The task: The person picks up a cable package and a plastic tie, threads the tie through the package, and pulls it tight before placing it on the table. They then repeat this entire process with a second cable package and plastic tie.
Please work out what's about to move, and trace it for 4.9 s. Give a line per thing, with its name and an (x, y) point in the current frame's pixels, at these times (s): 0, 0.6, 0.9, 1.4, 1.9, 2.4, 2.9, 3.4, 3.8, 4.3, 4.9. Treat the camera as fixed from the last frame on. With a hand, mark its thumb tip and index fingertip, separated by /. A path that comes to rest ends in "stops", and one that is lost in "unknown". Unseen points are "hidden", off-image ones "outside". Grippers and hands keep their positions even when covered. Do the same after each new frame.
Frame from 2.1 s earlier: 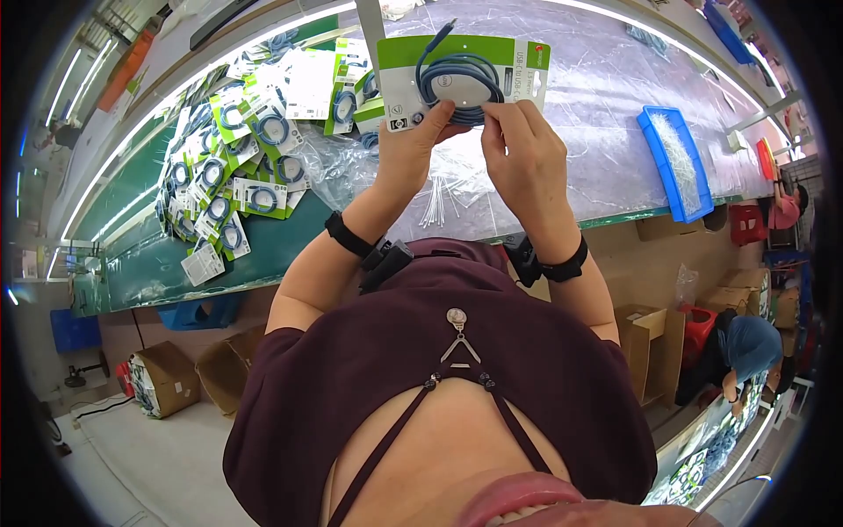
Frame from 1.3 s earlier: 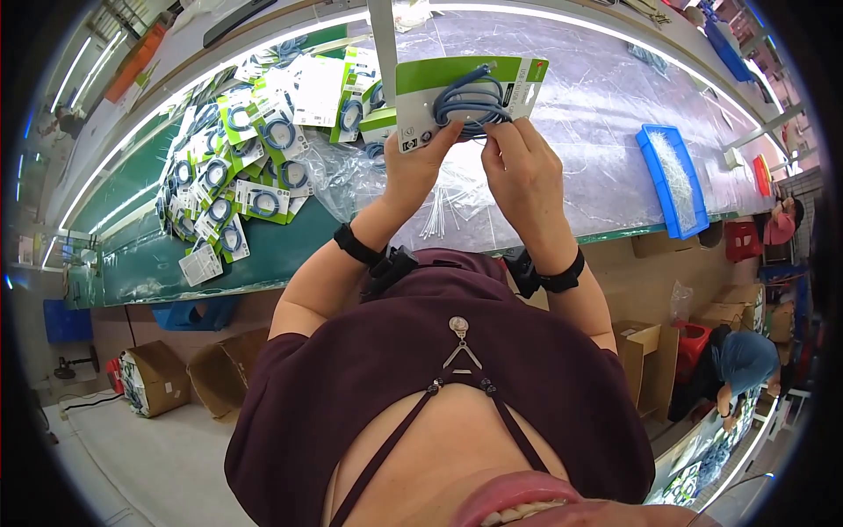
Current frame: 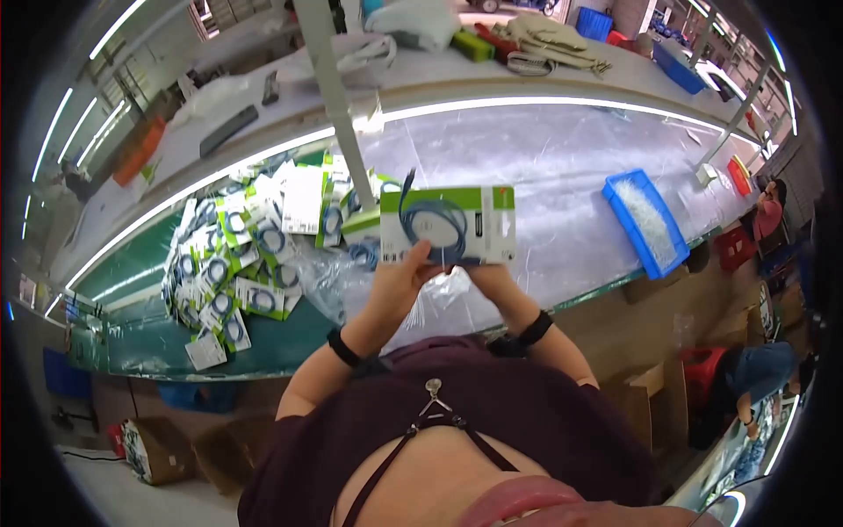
green and white card with coiled blue cable: (447, 225) (518, 234) (533, 239) (536, 250) (535, 259) (520, 163) (532, 172) (529, 181) (519, 190) (504, 187) (508, 193)
left hand: (423, 244)/(426, 231) (509, 248)/(510, 236) (527, 250)/(525, 239) (532, 262)/(528, 253) (522, 273)/(518, 261) (497, 172)/(497, 163) (501, 181)/(509, 173) (509, 203)/(511, 194) (512, 205)/(514, 200) (492, 199)/(495, 193) (498, 210)/(499, 201)
right hand: (453, 254)/(454, 230) (506, 260)/(510, 239) (523, 261)/(524, 244) (527, 275)/(528, 254) (524, 283)/(527, 258) (583, 183)/(594, 160) (550, 218)/(546, 198) (547, 220)/(546, 198) (538, 183)/(536, 159) (525, 223)/(529, 201) (523, 217)/(527, 208)

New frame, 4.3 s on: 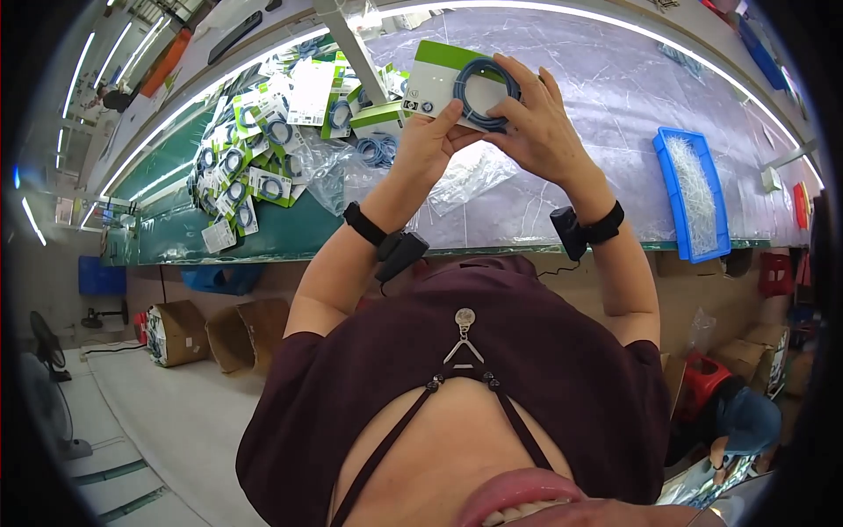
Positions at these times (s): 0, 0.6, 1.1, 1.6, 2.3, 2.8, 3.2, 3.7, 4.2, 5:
green and white card with coiled blue cable: (474, 88) (478, 95) (474, 103) (474, 112) (466, 120) (498, 157) (479, 109) (474, 112) (486, 126) (481, 135)
left hand: (458, 101)/(469, 94) (463, 114)/(472, 105) (464, 120)/(472, 115) (459, 127)/(463, 117) (460, 155)/(457, 132) (468, 130)/(487, 140) (447, 110)/(467, 105) (461, 127)/(467, 114) (480, 141)/(483, 126) (473, 147)/(476, 139)
right hand: (497, 134)/(500, 107) (492, 127)/(497, 116) (490, 132)/(491, 118) (518, 136)/(516, 121) (523, 132)/(501, 133) (539, 109)/(524, 121) (492, 141)/(496, 121) (496, 153)/(488, 118) (508, 156)/(503, 110) (498, 162)/(493, 149)

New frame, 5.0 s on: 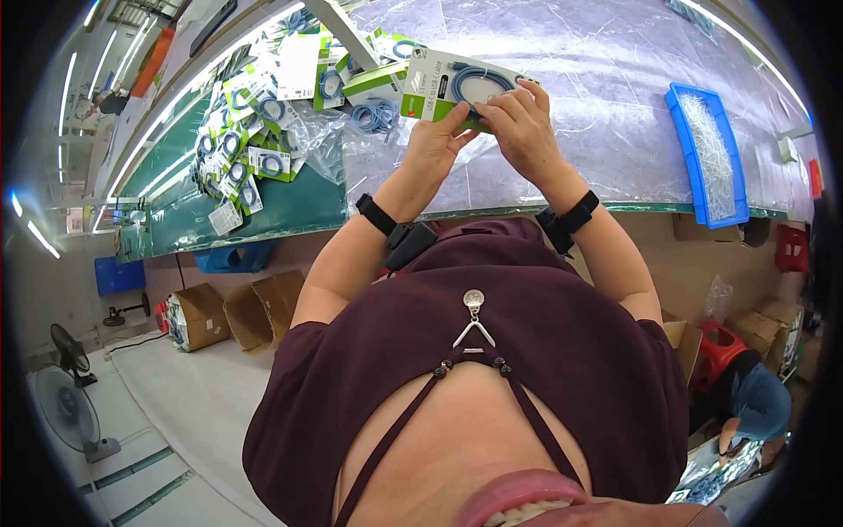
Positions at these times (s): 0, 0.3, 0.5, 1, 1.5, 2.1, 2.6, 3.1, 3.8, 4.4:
green and white card with coiled blue cable: (468, 92) (399, 95) (335, 119) (334, 141) (351, 125) (296, 40) (233, 44) (223, 50) (266, 44) (257, 45)
white plastic tie: hidden hidden hidden hidden hidden (355, 92) (246, 77) (224, 91) hidden hidden
left hand: (461, 105)/(464, 97) (391, 103)/(393, 97) (327, 128)/(329, 121) (316, 152)/(324, 142) (332, 133)/(342, 122) (273, 55)/(286, 46) (234, 64)/(239, 54) (222, 75)/(226, 65) (261, 63)/(268, 55) (268, 67)/(264, 53)
right hand: (489, 120)/(481, 106) (465, 104)/(461, 89) (470, 141)/(469, 138) (428, 162)/(435, 160) (428, 157)/(433, 158) (368, 97)/(363, 93) (271, 70)/(258, 71) (245, 82)/(235, 83) (315, 64)/(307, 47) (279, 69)/(266, 68)

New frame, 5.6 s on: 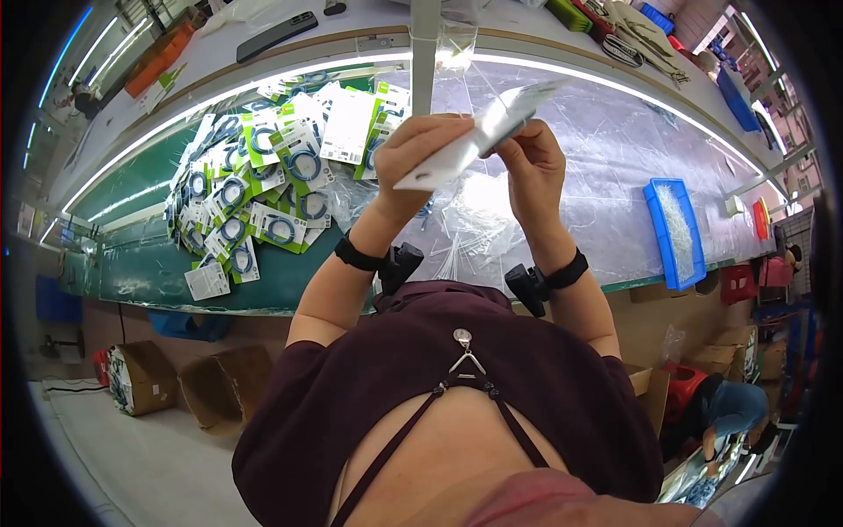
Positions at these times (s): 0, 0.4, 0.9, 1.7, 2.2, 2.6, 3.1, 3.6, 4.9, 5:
green and white card with coiled blue cable: (481, 134) (493, 154) (509, 187) (476, 125) (470, 126) (502, 174) (486, 134) (491, 135) (475, 139) (475, 142)
white plastic tie: hidden hidden hidden (517, 109) (509, 106) (502, 104) (494, 103) (495, 101) hidden hidden
white plastic tie: hidden hidden hidden (509, 143) (489, 146) (485, 159) (481, 175) (488, 166) stops
left hand: (467, 146)/(463, 125) (476, 164)/(477, 136) (483, 187)/(493, 162) (471, 159)/(461, 136) (466, 154)/(451, 127) (475, 168)/(473, 152) (457, 157)/(457, 134) (462, 156)/(466, 133) (470, 164)/(469, 147) (467, 165)/(466, 149)
right hand: (498, 142)/(502, 131) (495, 169)/(499, 148) (490, 186)/(491, 169) (514, 163)/(518, 151) (509, 160)/(509, 151) (506, 163)/(510, 154) (528, 154)/(535, 132) (495, 152)/(508, 125) (511, 144)/(534, 114) (510, 146)/(532, 114)

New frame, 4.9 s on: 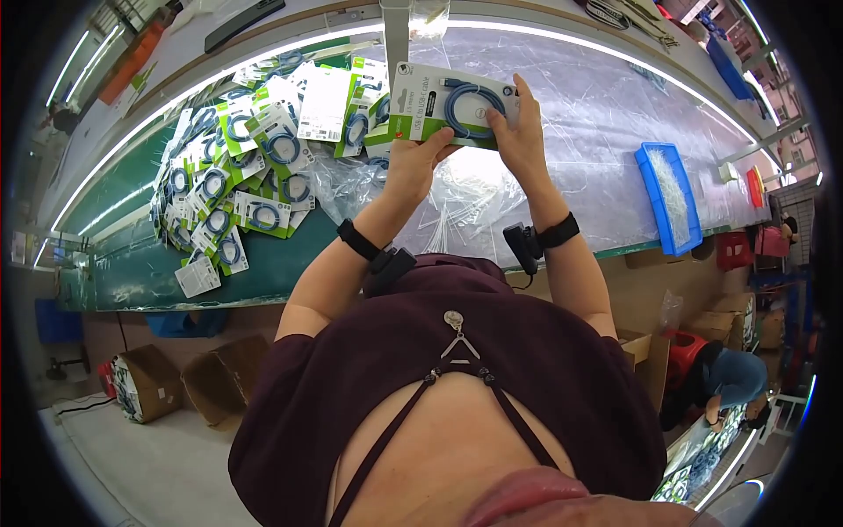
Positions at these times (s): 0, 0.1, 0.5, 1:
left hand: (450, 131)/(448, 114) (447, 133)/(445, 116) (437, 127)/(436, 113) (445, 110)/(429, 77)
right hand: (494, 109)/(516, 76) (493, 111)/(514, 77) (491, 113)/(508, 77) (482, 120)/(487, 80)

